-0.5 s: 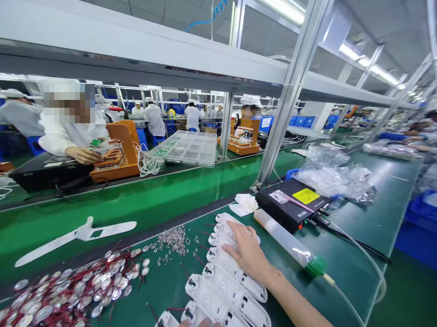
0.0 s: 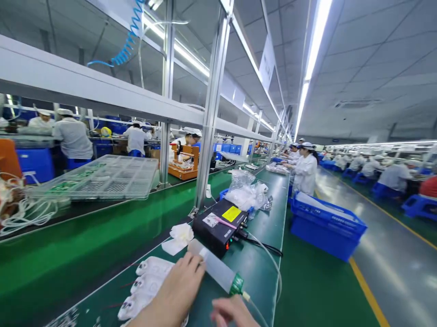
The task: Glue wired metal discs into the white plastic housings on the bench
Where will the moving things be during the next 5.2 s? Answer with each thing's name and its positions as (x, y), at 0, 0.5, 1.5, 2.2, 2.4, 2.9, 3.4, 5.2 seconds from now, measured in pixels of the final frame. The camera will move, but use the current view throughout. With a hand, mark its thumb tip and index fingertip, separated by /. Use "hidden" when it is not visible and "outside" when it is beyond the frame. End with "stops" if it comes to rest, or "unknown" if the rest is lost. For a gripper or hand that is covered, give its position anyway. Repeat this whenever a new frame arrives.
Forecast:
glue syringe with green cap: (215, 267) (215, 251) (218, 235) (234, 210) (203, 233) (193, 239) (192, 239) (201, 237)
left hand: (188, 280)/(203, 267) (217, 260)/(222, 241) (171, 246)/(168, 246) (153, 260)/(159, 249) (144, 272)/(154, 258) (146, 273)/(154, 262) (147, 272)/(154, 262) (147, 268)/(154, 259)

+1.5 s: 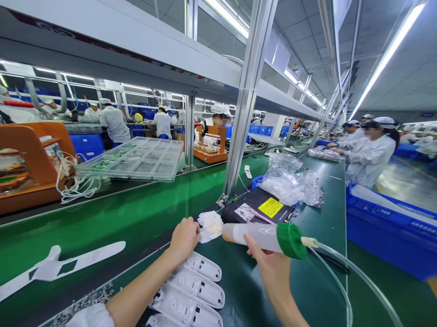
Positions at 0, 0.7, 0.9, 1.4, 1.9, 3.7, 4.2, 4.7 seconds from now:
glue syringe with green cap: (263, 237) (302, 214) (244, 235) (229, 239) (228, 238) (239, 237) (235, 252) (233, 252)
white plastic housing: (200, 265) (195, 264) (194, 262) (195, 261) (195, 262) (196, 262) (191, 260) (191, 260)
left hand: (200, 233)/(197, 232) (182, 247)/(187, 236) (173, 258)/(183, 245) (176, 259)/(183, 248) (177, 258)/(183, 248) (176, 254)/(183, 245) (171, 281)/(182, 264) (171, 281)/(181, 265)
right hand: (248, 231)/(254, 225) (273, 207)/(272, 201) (229, 227)/(232, 233) (213, 236)/(219, 238) (211, 236)/(217, 237) (227, 230)/(231, 240) (219, 246)/(225, 256) (216, 248)/(222, 249)

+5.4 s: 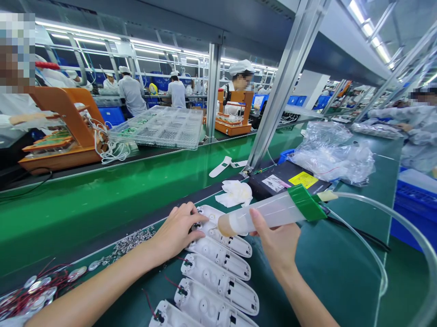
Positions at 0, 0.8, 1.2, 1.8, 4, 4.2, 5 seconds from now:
glue syringe with green cap: (270, 213) (272, 215) (271, 221) (269, 232) (291, 259) (288, 257) (290, 255)
left hand: (200, 232)/(208, 221) (200, 232)/(208, 220) (192, 248)/(205, 230) (192, 246)/(204, 234) (190, 273)/(204, 257) stops

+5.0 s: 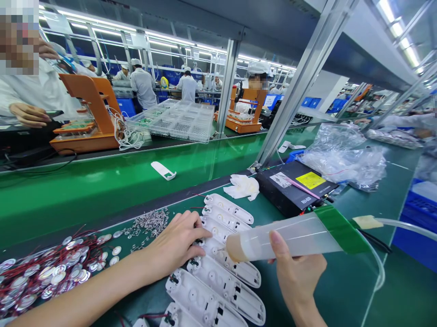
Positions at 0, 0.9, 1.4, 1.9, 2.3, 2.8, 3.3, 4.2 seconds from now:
glue syringe with green cap: (295, 238) (306, 240) (313, 242) (315, 276) (305, 272) (310, 277) (309, 272) hidden
left hand: (200, 248)/(212, 237) (199, 249)/(212, 238) (200, 249)/(212, 235) (197, 274)/(214, 258) (200, 275)/(213, 261) (198, 272)/(214, 259) stops

